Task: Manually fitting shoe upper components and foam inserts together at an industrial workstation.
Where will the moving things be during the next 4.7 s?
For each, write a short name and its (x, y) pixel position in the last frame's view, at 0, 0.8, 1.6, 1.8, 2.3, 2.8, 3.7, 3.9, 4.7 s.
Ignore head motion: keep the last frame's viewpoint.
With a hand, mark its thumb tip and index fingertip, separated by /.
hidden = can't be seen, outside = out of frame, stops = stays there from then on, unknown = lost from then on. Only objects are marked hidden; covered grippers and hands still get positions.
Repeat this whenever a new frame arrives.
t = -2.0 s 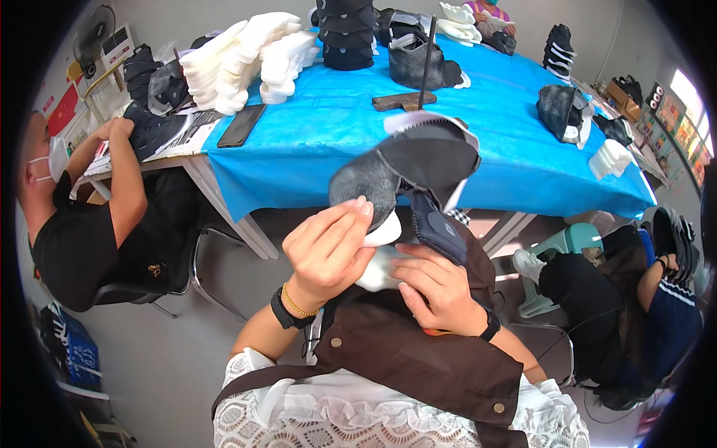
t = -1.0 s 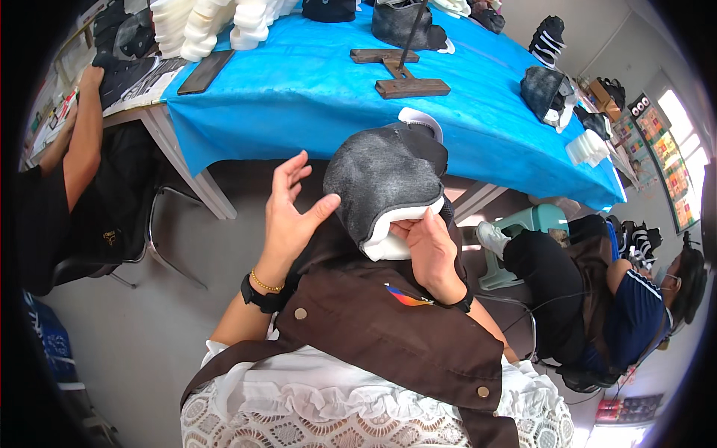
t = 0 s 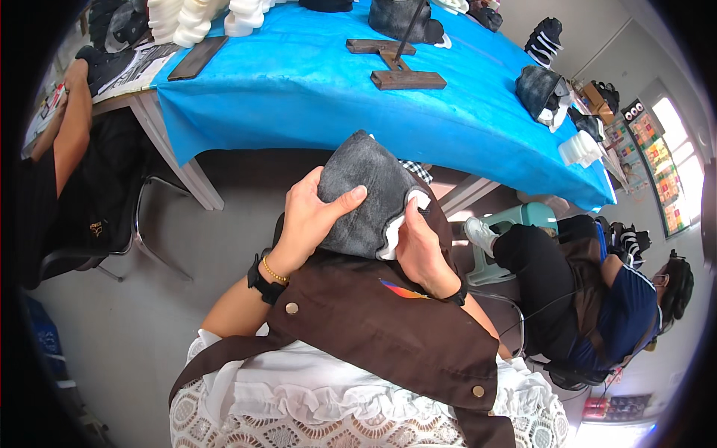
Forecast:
black and navy shoe upper: (367, 193) (364, 192) (336, 180) (310, 169) (306, 147) (378, 160) (382, 162) (383, 164) (413, 190)
white foam collar insert: (397, 226) (392, 217) (350, 176) (329, 138) (337, 126) (440, 153) (430, 148) (426, 141) (358, 179)
left hand: (363, 187)/(352, 177) (356, 187)/(351, 176) (305, 156)/(316, 151) (270, 152)/(284, 147) (263, 152)/(272, 131) (376, 249)/(378, 196) (376, 238)/(377, 210) (381, 235)/(381, 203) (346, 217)/(340, 220)
right hand: (412, 192)/(376, 189) (405, 211)/(368, 222) (421, 203)/(390, 193) (429, 208)/(396, 207) (375, 226)/(356, 234) (430, 196)/(369, 187) (433, 198)/(386, 183) (430, 202)/(385, 191) (452, 199)/(454, 184)

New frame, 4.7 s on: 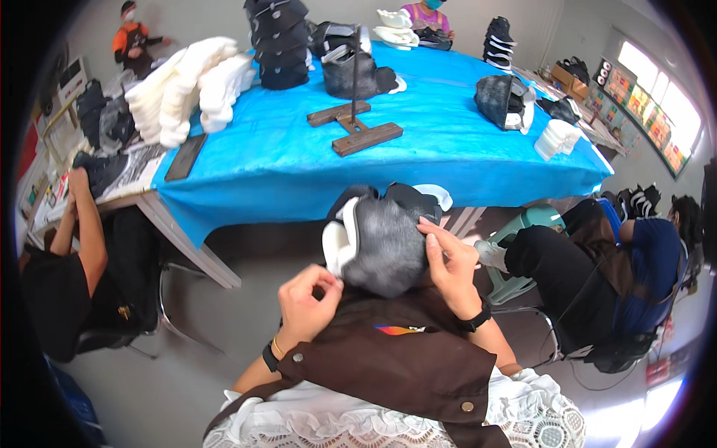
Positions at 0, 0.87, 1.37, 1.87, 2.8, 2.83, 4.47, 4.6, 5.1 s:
black and navy shoe upper: (389, 237) (428, 244) (483, 262) (462, 250) (437, 232) (433, 229) (428, 214) (436, 212) (449, 223)
white foam collar insert: (338, 241) (356, 232) (435, 211) hidden hidden hidden hidden hidden hidden
left hand: (337, 275)/(332, 278) (356, 255)/(353, 227) (442, 287)/(446, 249) (431, 289)/(430, 262) (413, 252)/(415, 226) (413, 248)/(409, 224) (315, 168)/(336, 183) (336, 193)/(350, 203) (369, 239)/(365, 218)
right hand: (427, 236)/(426, 221) (437, 240)/(419, 236) (445, 238)/(427, 231) (435, 240)/(415, 234) (440, 242)/(416, 237) (439, 242)/(413, 236) (458, 262)/(446, 227) (450, 261)/(441, 225) (435, 285)/(435, 253)

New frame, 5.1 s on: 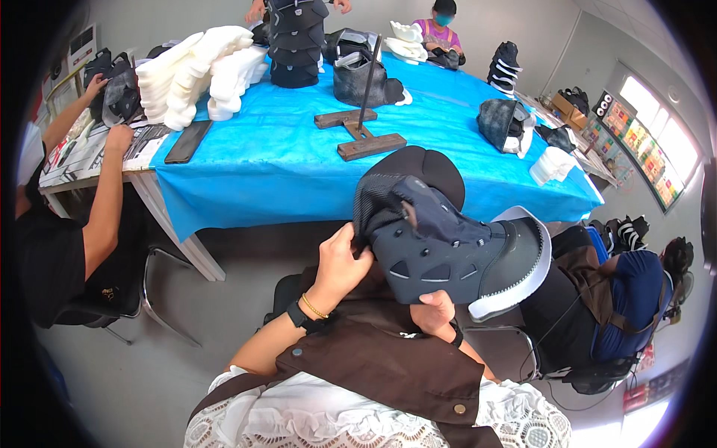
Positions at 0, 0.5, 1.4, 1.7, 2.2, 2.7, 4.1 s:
black and navy shoe upper: (443, 237) (436, 230) (497, 224) (454, 233) (409, 240) (402, 247) (359, 251)
left hand: (363, 246)/(361, 225) (349, 230)/(357, 220) (246, 196)/(256, 213) (351, 229)/(368, 226) (323, 206)/(320, 205) (327, 209)/(315, 212) (298, 226)/(295, 211)
right hand: (423, 296)/(427, 265) (469, 272)/(461, 237) (532, 266)/(522, 230) (505, 273)/(498, 230) unknown

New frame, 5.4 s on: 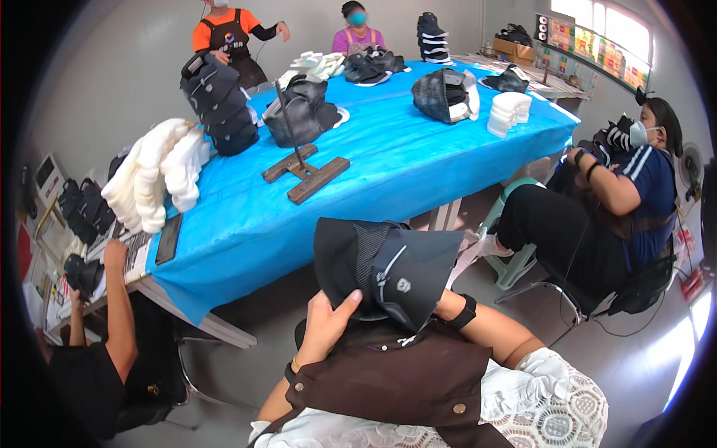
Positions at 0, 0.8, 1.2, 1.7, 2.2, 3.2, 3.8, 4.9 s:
black and navy shoe upper: (387, 272) (406, 245) (405, 240) (378, 272) (386, 276) (367, 264) (368, 267) (376, 265)
left hand: (355, 287)/(347, 273) (329, 270)/(332, 247) (348, 281)/(338, 252) (325, 288)/(320, 270) (303, 281)/(298, 281) (320, 261)/(321, 239) (322, 227)/(327, 228) (310, 295)/(327, 273)
right hand: (399, 264)/(380, 256) (404, 271)/(395, 240) (403, 265)/(390, 225) (408, 281)/(392, 258) (417, 270)/(396, 259) (370, 276)/(348, 253) (376, 281)/(353, 268) (386, 304)/(366, 288)

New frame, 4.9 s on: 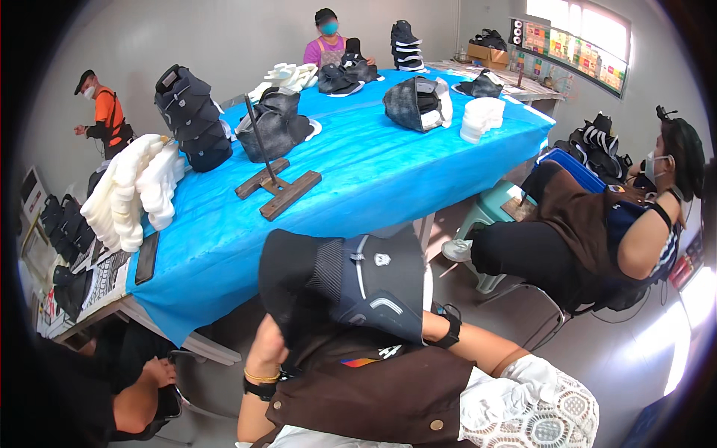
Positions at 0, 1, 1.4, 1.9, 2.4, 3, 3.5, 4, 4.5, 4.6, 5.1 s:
black and navy shoe upper: (347, 282) (345, 283) (339, 287) (331, 304) (328, 303) (354, 284) (359, 289) (362, 282) (362, 275) (354, 271) (366, 297)
left hand: (284, 315)/(299, 292) (273, 266)/(305, 265) (288, 307)/(287, 280) (289, 304)/(292, 287) (235, 324)/(267, 304) (304, 300)/(303, 290) (283, 268)/(300, 291) (296, 261)/(304, 271) (301, 293)/(303, 274) (270, 300)/(291, 281) (296, 298)/(300, 286)
right hand: (360, 320)/(340, 305) (397, 267)/(381, 241) (353, 284)/(335, 265) (340, 298)/(322, 277) (370, 313)/(357, 293) (363, 291)/(355, 271) (354, 304)/(345, 286) (348, 301)/(340, 283) (380, 256)/(375, 234) (376, 253)/(369, 231) (366, 285)/(355, 266)

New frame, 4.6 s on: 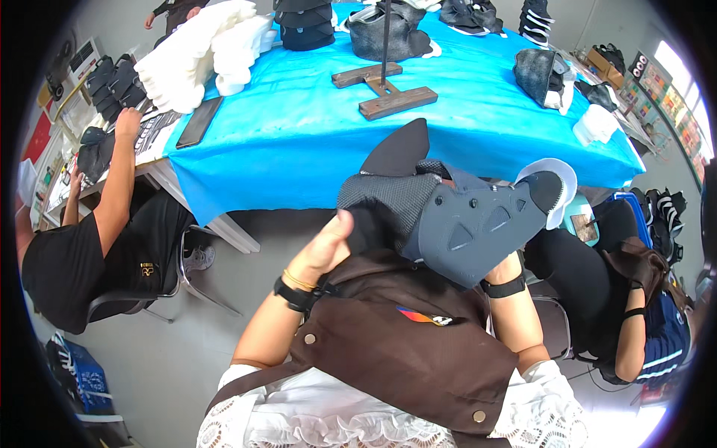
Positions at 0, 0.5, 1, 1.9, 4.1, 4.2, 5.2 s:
black and navy shoe upper: (446, 213) (447, 245) (451, 248) (445, 239) (343, 186) (351, 192) (450, 174)
left hand: (344, 206)/(370, 193) (377, 216)/(383, 204) (372, 180)/(370, 195) (366, 228)/(369, 209) (355, 98)/(378, 75) (378, 110)/(400, 91) (355, 212)/(387, 215)
right hand: (475, 204)/(476, 179) (450, 232)/(446, 207) (432, 262)/(423, 240) (442, 260)/(438, 243) (487, 312)/(455, 301) (524, 307)/(488, 293) (505, 162)/(476, 149)

